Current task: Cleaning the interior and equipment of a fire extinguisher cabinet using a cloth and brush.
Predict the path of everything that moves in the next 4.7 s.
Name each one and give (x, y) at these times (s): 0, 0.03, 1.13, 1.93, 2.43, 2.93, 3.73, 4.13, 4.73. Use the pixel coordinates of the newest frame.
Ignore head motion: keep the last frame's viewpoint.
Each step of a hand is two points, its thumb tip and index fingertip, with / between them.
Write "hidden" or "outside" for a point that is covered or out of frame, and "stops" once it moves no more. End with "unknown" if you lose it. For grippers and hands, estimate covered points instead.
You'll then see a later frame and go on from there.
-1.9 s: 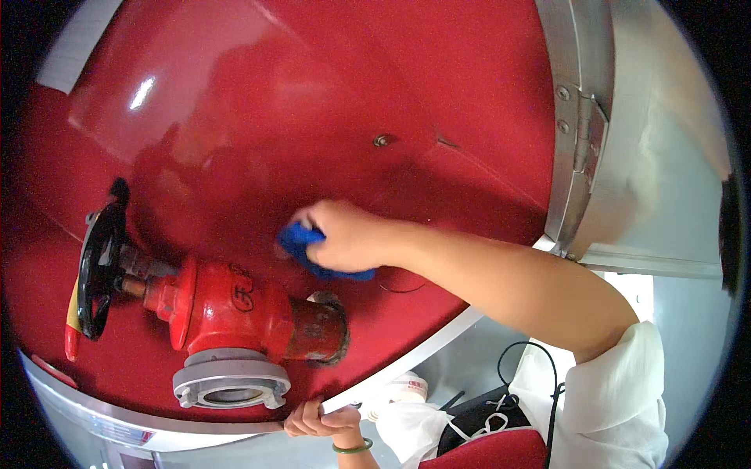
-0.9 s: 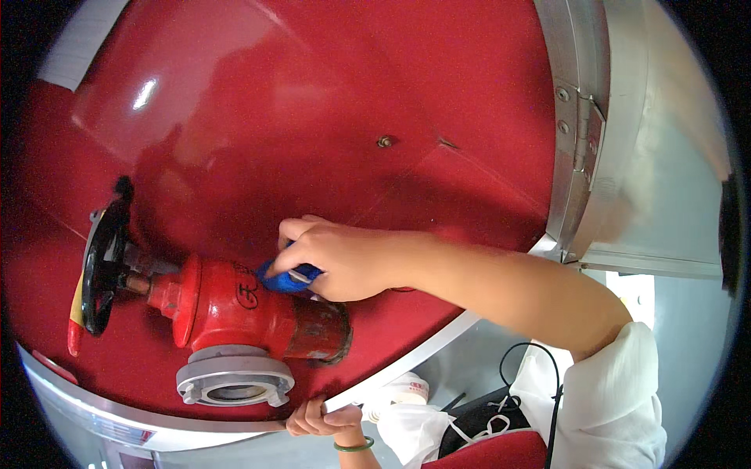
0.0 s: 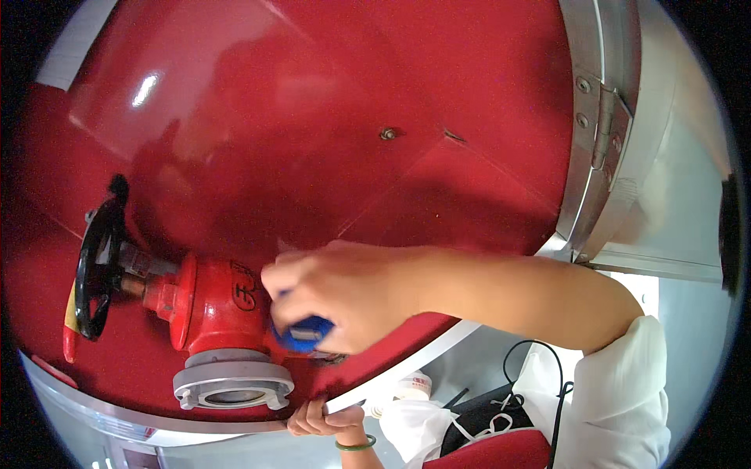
blue cleaning cloth: (304, 333) (310, 339) (374, 321) (418, 194) hidden hidden hidden hidden (397, 311)
left hand: (329, 418)/(319, 401) (329, 418)/(319, 401) (345, 405)/(339, 388) (351, 399)/(340, 385) (347, 403)/(334, 389) (347, 401)/(335, 388) (343, 407)/(332, 392) (342, 407)/(333, 392) (348, 405)/(338, 391)
right hand: (313, 331)/(303, 319) (316, 336)/(300, 324) (392, 334)/(354, 333) (434, 197)/(424, 179) (399, 224)/(386, 210) (419, 217)/(414, 203) (387, 231)/(368, 217) (389, 259)/(365, 241) (366, 311)/(334, 272)

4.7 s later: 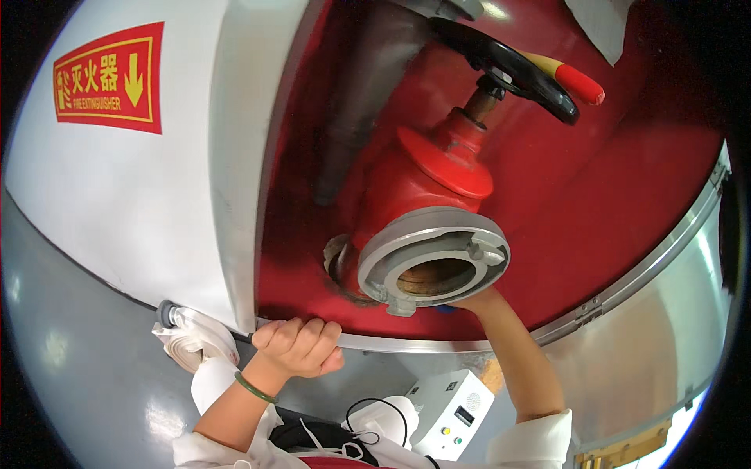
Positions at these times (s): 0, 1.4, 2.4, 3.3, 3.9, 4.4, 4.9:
right hand: (420, 291)/(423, 250) (425, 293)/(411, 263) (420, 257)/(414, 237) (441, 303)/(429, 281) (437, 284)/(433, 248) (429, 284)/(420, 254) (422, 274)/(409, 250)

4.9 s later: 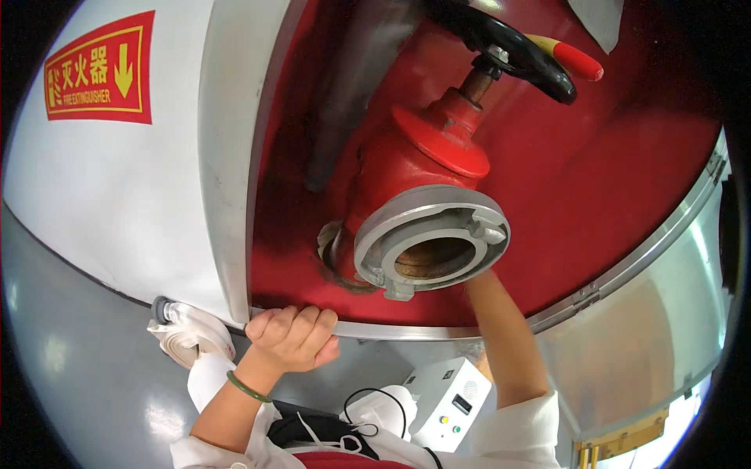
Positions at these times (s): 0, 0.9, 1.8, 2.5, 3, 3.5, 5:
blue cleaning cloth: hidden (497, 273) (499, 302) (434, 299) (388, 242) (382, 242) (517, 92)
left hand: (333, 335)/(325, 314) (327, 337)/(321, 317) (329, 336)/(325, 318) (317, 337)/(314, 316) (315, 330)/(309, 307) stops
right hand: (412, 262)/(399, 238) (473, 255)/(474, 250) (500, 293)/(502, 284) (444, 287)/(439, 275) (400, 250)/(402, 237) (389, 254)/(381, 232) (491, 118)/(500, 82)

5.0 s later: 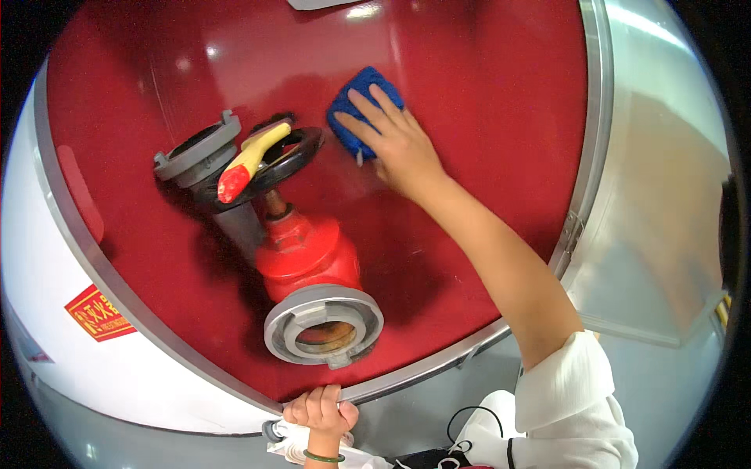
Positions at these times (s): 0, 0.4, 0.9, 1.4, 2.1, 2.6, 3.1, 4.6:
blue cleaning cloth: (365, 111) (385, 232) (429, 269) (407, 276) (449, 274) (447, 276) (447, 277) (500, 328)
paintbrush with yellow and red handle: (258, 150) (258, 150) (258, 150) (258, 150) (258, 150) (274, 143) (252, 455) (315, 435)
left hand: (344, 399)/(335, 388) (342, 395)/(333, 385) (352, 392)/(341, 383) (353, 387)/(341, 377) (262, 325)/(209, 278) (281, 147)/(270, 142) outside (332, 447)/(332, 446)
right hand: (368, 150)/(342, 121) (403, 252)/(383, 241) (421, 278)/(405, 252) (393, 284)/(388, 251) (455, 289)/(451, 263) (450, 291)/(448, 265) (454, 293)/(448, 268) (497, 347)/(498, 313)

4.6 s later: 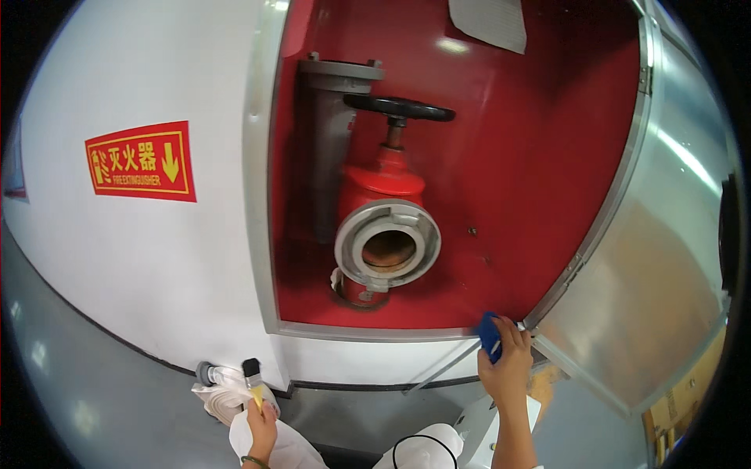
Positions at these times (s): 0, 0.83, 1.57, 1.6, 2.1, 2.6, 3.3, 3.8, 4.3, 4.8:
blue cleaning cloth: (490, 335) (351, 339) (348, 340) (333, 338) (393, 342) (499, 337) (399, 346) (375, 346) (331, 344) (498, 341)
paintbrush with yellow and red handle: (256, 388) (238, 396) (238, 395) (237, 396) (234, 395) (235, 393) (235, 396) (241, 395) (234, 398) (230, 393)
left hand: (269, 406)/(269, 405) (251, 408)/(248, 408) (248, 406)/(247, 405) (248, 406)/(248, 406) (239, 407)/(244, 403) (249, 405)/(249, 407) (246, 409)/(245, 407) (251, 407)/(248, 402) (249, 406)/(248, 407) (243, 409)/(234, 397)
right hand: (482, 352)/(494, 321) (348, 364)/(350, 324) (341, 362)/(346, 326) (327, 361)/(332, 324) (383, 370)/(391, 330) (478, 350)/(504, 323) (383, 371)/(393, 328) (363, 367)/(371, 327) (334, 354)/(332, 325) (486, 353)/(506, 325)

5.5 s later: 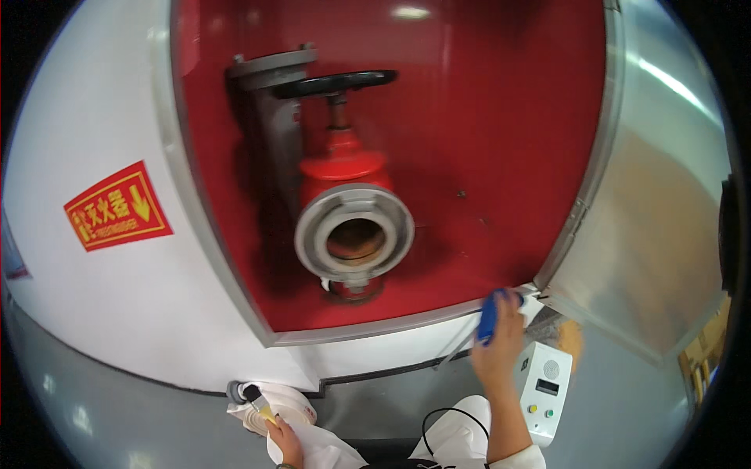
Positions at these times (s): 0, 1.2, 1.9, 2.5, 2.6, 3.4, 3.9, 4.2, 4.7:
blue cleaning cloth: (493, 314) (452, 326) (362, 344) (508, 304) (507, 297) (440, 231) (434, 236) stops
paintbrush with yellow and red handle: (264, 410) (271, 408) (272, 406) (261, 407) (248, 403) (149, 263) (153, 318) (227, 366) (229, 374)
left hand: (277, 418)/(276, 416) (283, 418)/(283, 420) (284, 416)/(282, 416) (274, 414)/(276, 413) (260, 412)/(260, 409) (132, 319)/(129, 267) (154, 369)/(139, 326) (219, 403)/(217, 369) (225, 408)/(218, 376)
right hand: (481, 335)/(494, 295) (448, 349)/(456, 305) (360, 361)/(356, 321) (500, 321)/(514, 284) (505, 313)/(513, 275) (445, 245)/(444, 223) stops

